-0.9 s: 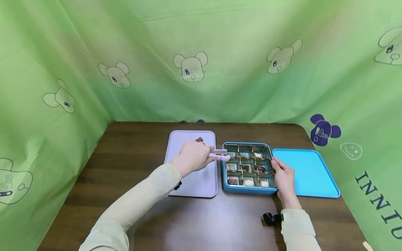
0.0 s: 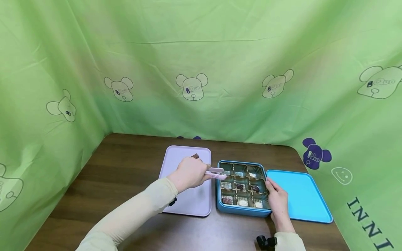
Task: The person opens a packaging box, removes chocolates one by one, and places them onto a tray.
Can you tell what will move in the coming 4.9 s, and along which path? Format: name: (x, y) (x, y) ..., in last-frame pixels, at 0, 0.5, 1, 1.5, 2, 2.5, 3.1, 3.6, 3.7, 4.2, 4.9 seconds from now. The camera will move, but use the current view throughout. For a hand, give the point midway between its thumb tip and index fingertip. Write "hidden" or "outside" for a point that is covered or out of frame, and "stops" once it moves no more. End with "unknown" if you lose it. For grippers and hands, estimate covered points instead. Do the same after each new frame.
pink tongs: (215, 173) (215, 173) (214, 172) (215, 172) (234, 179) (239, 184) (242, 186) stops
left hand: (220, 174) (220, 173) (219, 173) (222, 172) (238, 179) (245, 182) (247, 182) stops

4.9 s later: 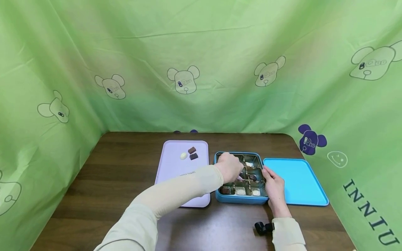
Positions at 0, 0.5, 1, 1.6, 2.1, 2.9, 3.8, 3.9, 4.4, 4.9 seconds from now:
pink tongs: (239, 176) (239, 176) (238, 175) (238, 173) (237, 171) (238, 174) (239, 174) (239, 174) (237, 169) (234, 164)
left hand: (245, 173) (245, 172) (244, 173) (242, 171) (238, 168) (243, 169) (244, 170) (244, 171) (239, 168) (237, 164)

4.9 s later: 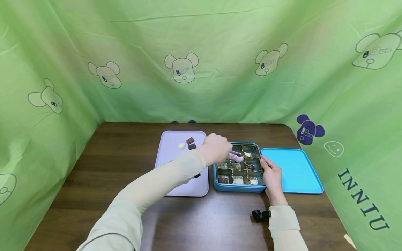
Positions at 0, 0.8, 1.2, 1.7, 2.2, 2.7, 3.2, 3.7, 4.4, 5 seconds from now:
pink tongs: (234, 155) (222, 144) (218, 140) (213, 137) (206, 135) (198, 134) (189, 133) (181, 136) (177, 143) (176, 150)
square dark chocolate: (240, 157) (228, 144) (225, 140) (220, 137) (213, 134) (205, 133) (196, 131) (188, 134) (184, 141) (183, 150)
left hand: (236, 155) (225, 145) (222, 142) (218, 139) (212, 137) (203, 136) (195, 135) (188, 137) (184, 145) (182, 152)

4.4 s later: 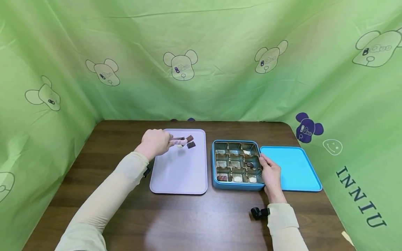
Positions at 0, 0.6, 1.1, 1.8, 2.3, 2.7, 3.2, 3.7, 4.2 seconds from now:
pink tongs: (176, 141) (175, 149) (175, 151) (179, 144) (185, 145) (187, 145) stops
square dark chocolate: (183, 139) (182, 148) (182, 151) stops
left hand: (183, 143) (181, 151) (180, 152) (184, 147) (192, 146) (194, 146) stops

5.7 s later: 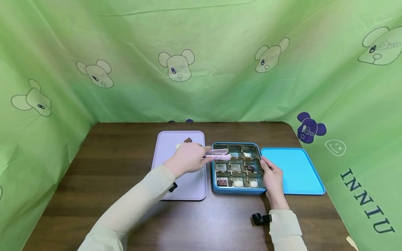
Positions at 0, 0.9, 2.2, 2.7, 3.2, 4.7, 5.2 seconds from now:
pink tongs: (217, 155) (243, 162) (250, 166) stops
left hand: (223, 154) (246, 161) (257, 163) stops

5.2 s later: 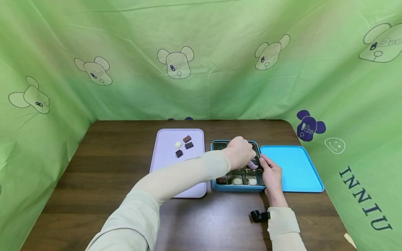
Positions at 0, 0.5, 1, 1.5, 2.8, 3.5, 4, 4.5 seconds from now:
pink tongs: (251, 163) (252, 160) (250, 154) (245, 146) (210, 134) (193, 138) (187, 144) (184, 151)
round dark chocolate: hidden (257, 161) (256, 156) (252, 148) (217, 133) (199, 137) (193, 143) (190, 152)
left hand: (258, 160) (257, 157) (253, 153) (247, 147) (214, 134) (197, 139) (191, 147) (189, 153)

